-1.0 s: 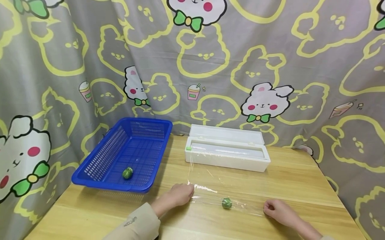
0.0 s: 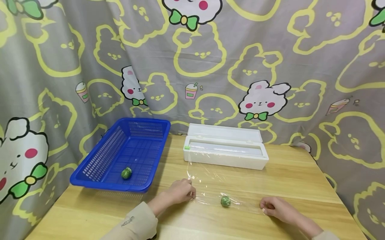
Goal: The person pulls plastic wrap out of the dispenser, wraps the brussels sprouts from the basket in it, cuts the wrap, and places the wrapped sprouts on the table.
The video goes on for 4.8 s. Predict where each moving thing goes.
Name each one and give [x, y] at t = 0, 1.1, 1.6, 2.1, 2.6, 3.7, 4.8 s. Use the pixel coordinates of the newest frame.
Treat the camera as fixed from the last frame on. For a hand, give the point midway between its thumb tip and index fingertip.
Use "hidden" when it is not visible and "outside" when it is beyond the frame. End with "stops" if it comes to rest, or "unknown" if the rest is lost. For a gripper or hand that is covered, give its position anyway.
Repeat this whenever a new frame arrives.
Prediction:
green brussels sprout: [226, 201] [226, 202] [227, 202] [227, 201] [225, 201] [226, 197] [225, 192]
clear plastic wrap sheet: [226, 186] [227, 186] [227, 187] [226, 185] [226, 182] [226, 179] [226, 177]
left hand: [192, 200] [225, 202] [226, 203] [225, 202] [225, 201] [226, 198] [224, 193]
right hand: [263, 213] [264, 213] [264, 214] [238, 205] [228, 204] [227, 197] [227, 193]

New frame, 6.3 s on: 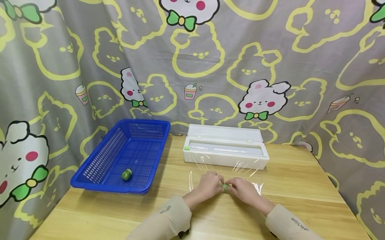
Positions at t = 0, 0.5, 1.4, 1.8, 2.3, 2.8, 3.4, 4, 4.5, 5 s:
green brussels sprout: [226, 187] [224, 185] [225, 182] [224, 181] [224, 179] [224, 176] stops
clear plastic wrap sheet: [226, 174] [224, 172] [223, 170] [223, 168] [221, 168] [221, 166] [221, 166] [220, 168] [220, 168] [216, 165]
left hand: [225, 189] [223, 187] [224, 184] [223, 183] [223, 181] [223, 177] [218, 174] [198, 153] [193, 148] [191, 149]
right hand: [228, 188] [227, 188] [227, 184] [227, 184] [227, 181] [226, 176] stops

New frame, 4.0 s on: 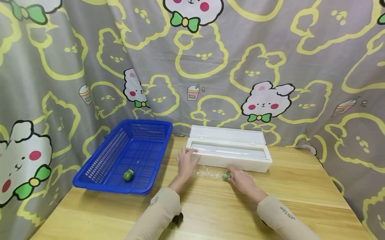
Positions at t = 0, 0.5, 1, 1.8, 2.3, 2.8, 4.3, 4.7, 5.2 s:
clear plastic wrap sheet: [223, 171] [222, 171] [219, 168] [201, 167] stops
small green cutter slider: [189, 150] [189, 150] [189, 150] [189, 150] [189, 150] [188, 151] [201, 152] [233, 155] [250, 156]
left hand: [200, 155] [195, 150] stops
right hand: [228, 178] [229, 178] [228, 177] [195, 151] [191, 151] [191, 152] [205, 153] [236, 156] [256, 157]

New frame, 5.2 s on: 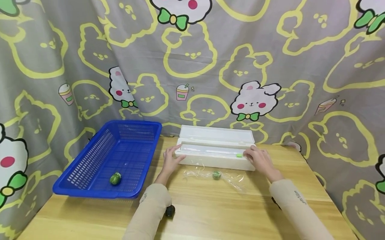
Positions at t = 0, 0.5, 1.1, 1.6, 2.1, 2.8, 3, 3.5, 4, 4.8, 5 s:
small green cutter slider: [239, 155] [239, 156] [252, 157] [257, 157] hidden hidden hidden [256, 157] stops
left hand: [183, 151] [183, 151] [183, 151] [183, 151] [187, 152] [187, 160] [186, 163] [185, 165] [185, 167] [190, 171] [188, 171]
right hand: [246, 156] [242, 157] [255, 158] [260, 158] [251, 161] [251, 166] [252, 168] [253, 172] [250, 180] [243, 187] [245, 186]

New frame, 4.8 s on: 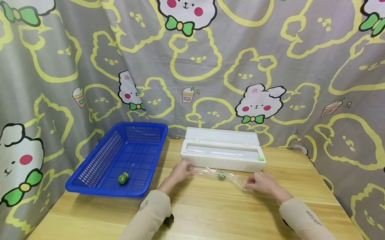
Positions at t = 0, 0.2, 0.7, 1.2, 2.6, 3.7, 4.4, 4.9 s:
green brussels sprout: [221, 176] [221, 176] [222, 176] [222, 176] [222, 175] [222, 178] [222, 190] [222, 197]
clear plastic wrap sheet: [221, 176] [221, 176] [221, 176] [221, 176] [222, 176] [222, 178] [222, 189] [223, 198]
left hand: [195, 172] [193, 172] [192, 175] [193, 177] [217, 176] [219, 180] [219, 192] [219, 197]
right hand: [248, 188] [250, 188] [249, 182] [250, 182] [228, 175] [225, 181] [226, 193] [226, 203]

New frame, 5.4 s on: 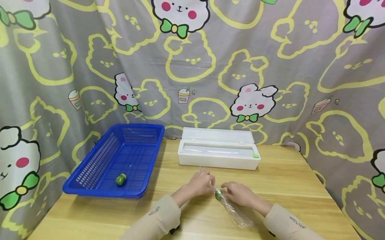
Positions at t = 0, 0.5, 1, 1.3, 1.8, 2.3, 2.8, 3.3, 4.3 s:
clear plastic wrap sheet: [226, 203] [220, 206] [218, 207] [218, 207] [217, 206] [216, 204] [219, 206] [218, 194] [218, 190]
left hand: [215, 191] [219, 198] [218, 197] [219, 197] [218, 198] [218, 198] [217, 198] [217, 198] [219, 190]
right hand: [224, 193] [221, 198] [221, 199] [221, 198] [219, 207] [217, 204] [217, 208] [217, 199] [222, 193]

